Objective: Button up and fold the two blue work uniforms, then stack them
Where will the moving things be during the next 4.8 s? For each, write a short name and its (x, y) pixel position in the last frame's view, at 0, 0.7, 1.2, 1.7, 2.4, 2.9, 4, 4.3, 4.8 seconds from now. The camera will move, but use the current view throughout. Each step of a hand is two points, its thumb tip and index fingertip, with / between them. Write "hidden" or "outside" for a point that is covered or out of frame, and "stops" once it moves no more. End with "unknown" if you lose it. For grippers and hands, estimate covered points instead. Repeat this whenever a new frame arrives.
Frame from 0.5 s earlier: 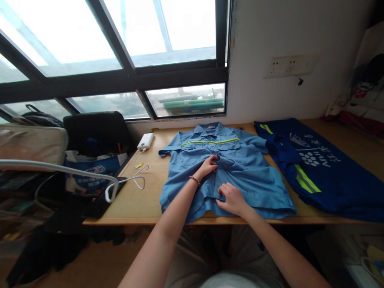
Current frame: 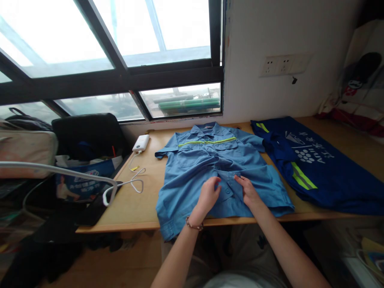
left hand: (221, 187)/(222, 181) (230, 192)/(226, 191) (223, 187)/(220, 187) (225, 188)/(222, 189) (225, 188)/(222, 189) (225, 187)/(220, 188) (226, 191)/(219, 185) (227, 192)/(221, 186) (196, 220)/(195, 206)
right hand: (234, 177)/(232, 177) (233, 179)/(228, 182) (230, 182)/(230, 191) (232, 183)/(232, 193) (229, 186)/(227, 189) (224, 191)/(227, 193) (225, 187)/(226, 190) (226, 185)/(227, 191) (265, 206)/(264, 195)

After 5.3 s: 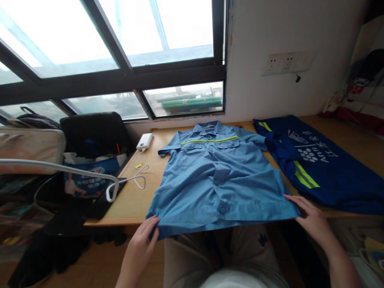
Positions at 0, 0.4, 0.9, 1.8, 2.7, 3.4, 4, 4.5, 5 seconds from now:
light blue work shirt with reflective stripe: (218, 172) (218, 181) (219, 193) (218, 179) stops
left hand: (158, 229)/(161, 219) (142, 242)/(143, 235) unknown
right hand: (298, 214)/(286, 197) (329, 241)/(310, 226) (320, 266)/(310, 262) (220, 160)/(220, 153) (271, 140)/(278, 133) (221, 157)/(217, 155) (232, 155)/(236, 149) unknown

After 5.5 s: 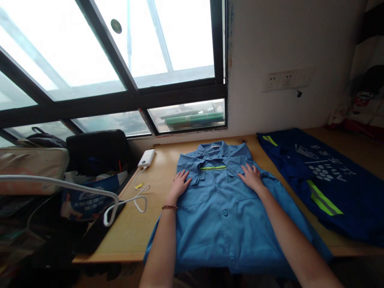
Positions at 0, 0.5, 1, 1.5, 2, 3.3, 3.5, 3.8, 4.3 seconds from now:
light blue work shirt with reflective stripe: (224, 203) (224, 202) (223, 203) (222, 202) (224, 198) (230, 217) (228, 204) (226, 195) (227, 202)
left hand: (190, 177)/(188, 170) (195, 165)/(194, 160) (196, 159)/(194, 158) (182, 157)/(181, 156) (180, 137)/(178, 136) (185, 198)/(187, 193) (186, 187)/(189, 183) (186, 179)/(187, 179) (169, 233)/(175, 226)

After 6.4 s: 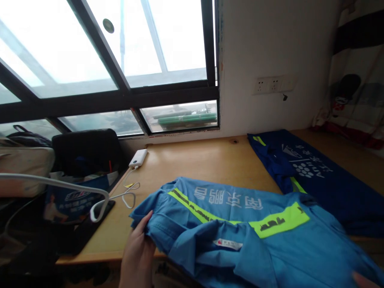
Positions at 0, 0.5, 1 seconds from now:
light blue work shirt with reflective stripe: (240, 228) (346, 178) (323, 173)
left hand: (152, 214)/(155, 211) (234, 109)/(238, 107) (248, 146)/(249, 147)

